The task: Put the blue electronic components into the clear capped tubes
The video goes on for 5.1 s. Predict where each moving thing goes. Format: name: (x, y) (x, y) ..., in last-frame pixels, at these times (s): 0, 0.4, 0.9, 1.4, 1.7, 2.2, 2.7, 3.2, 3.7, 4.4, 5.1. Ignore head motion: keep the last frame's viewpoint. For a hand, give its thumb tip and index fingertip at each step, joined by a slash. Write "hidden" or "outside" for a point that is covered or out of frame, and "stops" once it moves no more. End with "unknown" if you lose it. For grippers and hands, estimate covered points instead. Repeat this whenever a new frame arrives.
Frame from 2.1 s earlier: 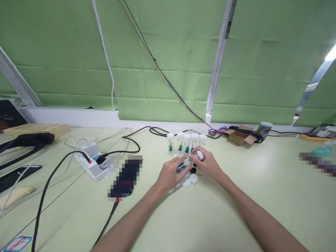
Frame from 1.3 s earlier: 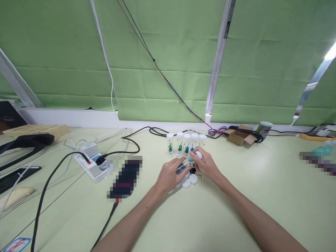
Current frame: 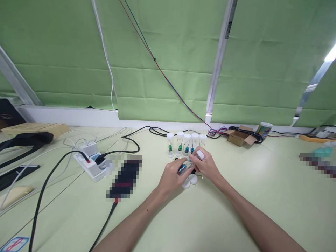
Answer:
clear tube with white cap: (192, 161) (192, 161) (193, 161) (193, 159) (193, 160) (193, 159) (191, 156) (193, 154) (212, 146) (211, 148) (210, 148)
left hand: (192, 168)/(190, 161) (192, 168)/(189, 159) (191, 167)/(189, 158) (191, 167)/(188, 158) (191, 167)/(188, 158) (191, 166)/(187, 159) (190, 164)/(186, 153) (194, 168)/(189, 152) (188, 162)/(188, 155) (187, 163)/(188, 160) (185, 163)/(187, 162)
right hand: (190, 155)/(195, 159) (191, 153)/(194, 158) (193, 152)/(196, 159) (195, 150)/(197, 160) (196, 149)/(198, 160) (194, 149)/(196, 160) (191, 152)/(192, 150) (191, 154)/(192, 152) (209, 142)/(215, 148) (209, 144)/(212, 145) (207, 145)/(211, 145)

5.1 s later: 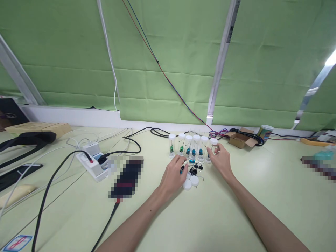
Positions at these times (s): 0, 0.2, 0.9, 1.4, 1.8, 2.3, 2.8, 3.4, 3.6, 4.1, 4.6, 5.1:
left hand: (186, 164)/(189, 163) (185, 164)/(188, 164) (183, 162)/(185, 160) (181, 159)/(183, 157) (177, 160)/(179, 156) (181, 163)/(181, 167) (181, 166)/(183, 168) (181, 164)/(183, 166) stops
right hand: (208, 147)/(212, 147) (209, 149)/(212, 147) (209, 150)/(212, 147) (211, 148)/(212, 148) (191, 163)/(188, 163) (190, 168)/(187, 165) (194, 161)/(189, 159) (198, 161)/(190, 158) (198, 160)/(190, 159) (200, 161)/(190, 161) stops

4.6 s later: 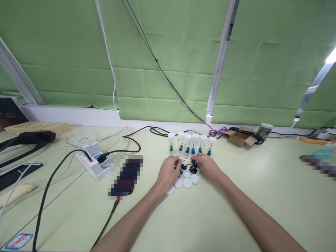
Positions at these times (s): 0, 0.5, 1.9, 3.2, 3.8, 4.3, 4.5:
blue electronic component: (193, 162) (193, 162) (183, 156) (176, 154) stops
left hand: (180, 161)/(182, 166) (180, 162)/(182, 166) (185, 158)/(186, 156) (179, 153)/(177, 152) stops
right hand: (199, 162)/(190, 160) (198, 162)/(191, 161) (189, 162)/(183, 154) (197, 155)/(194, 156) (195, 159)/(191, 160) (194, 162)/(189, 160) (194, 164)/(189, 161)

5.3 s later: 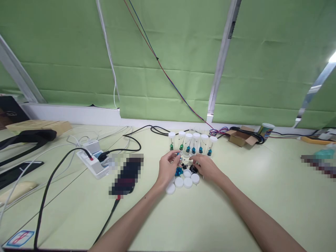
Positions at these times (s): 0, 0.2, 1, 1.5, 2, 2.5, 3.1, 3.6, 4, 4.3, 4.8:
blue electronic component: (178, 155) (178, 155) (173, 151) (173, 151) (174, 152) (174, 152) (175, 153) (176, 154) (178, 156) (183, 159) (184, 160)
left hand: (182, 155)/(182, 152) (181, 155)/(181, 152) (176, 152)/(176, 150) (177, 152)/(176, 150) (178, 153)/(177, 150) (177, 153)/(177, 151) (179, 153)/(179, 151) (180, 154)/(179, 152) (182, 158)/(182, 154) (185, 161)/(186, 158) (189, 162)/(189, 159)
right hand: (195, 164)/(189, 160) (195, 163)/(189, 160) (190, 159)/(187, 160) (182, 165)/(176, 167) (180, 165)/(177, 167) (180, 165)/(178, 169) (181, 166)/(180, 169) (181, 163)/(181, 167) (187, 157)/(186, 160) stops

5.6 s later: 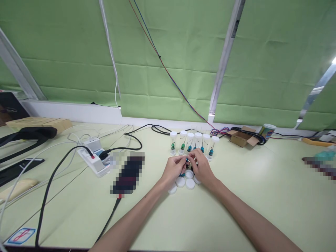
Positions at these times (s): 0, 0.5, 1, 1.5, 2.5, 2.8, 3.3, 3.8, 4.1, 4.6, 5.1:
left hand: (189, 157)/(191, 162) (190, 158)/(192, 161) (190, 158)/(192, 160) (190, 158)/(192, 160) (188, 156)/(190, 161) (188, 157)/(189, 161) (187, 154)/(188, 160) (187, 155)/(187, 160) (187, 156)/(187, 161) (186, 156)/(187, 159) (185, 156)/(183, 157)
right hand: (190, 157)/(188, 159) (191, 157)/(188, 159) (191, 157)/(188, 159) (191, 157)/(188, 159) (190, 157)/(187, 159) (191, 157)/(187, 159) (190, 158)/(187, 160) (189, 159)/(185, 160) (189, 160)/(184, 160) (197, 153)/(192, 153) (203, 157)/(199, 160)

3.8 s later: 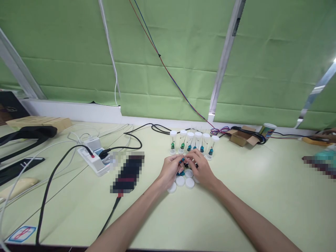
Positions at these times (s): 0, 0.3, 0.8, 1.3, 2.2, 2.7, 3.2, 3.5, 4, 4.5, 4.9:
left hand: (187, 154)/(186, 160) (187, 155)/(187, 160) (186, 155)/(187, 159) (185, 155)/(183, 156) stops
right hand: (189, 159)/(184, 160) (189, 159)/(184, 159) (197, 152)/(192, 152) (202, 157)/(199, 159) (204, 159)/(202, 160) (204, 160)/(204, 161) (203, 159)/(203, 162) (199, 156)/(197, 158) (196, 163)/(194, 166) stops

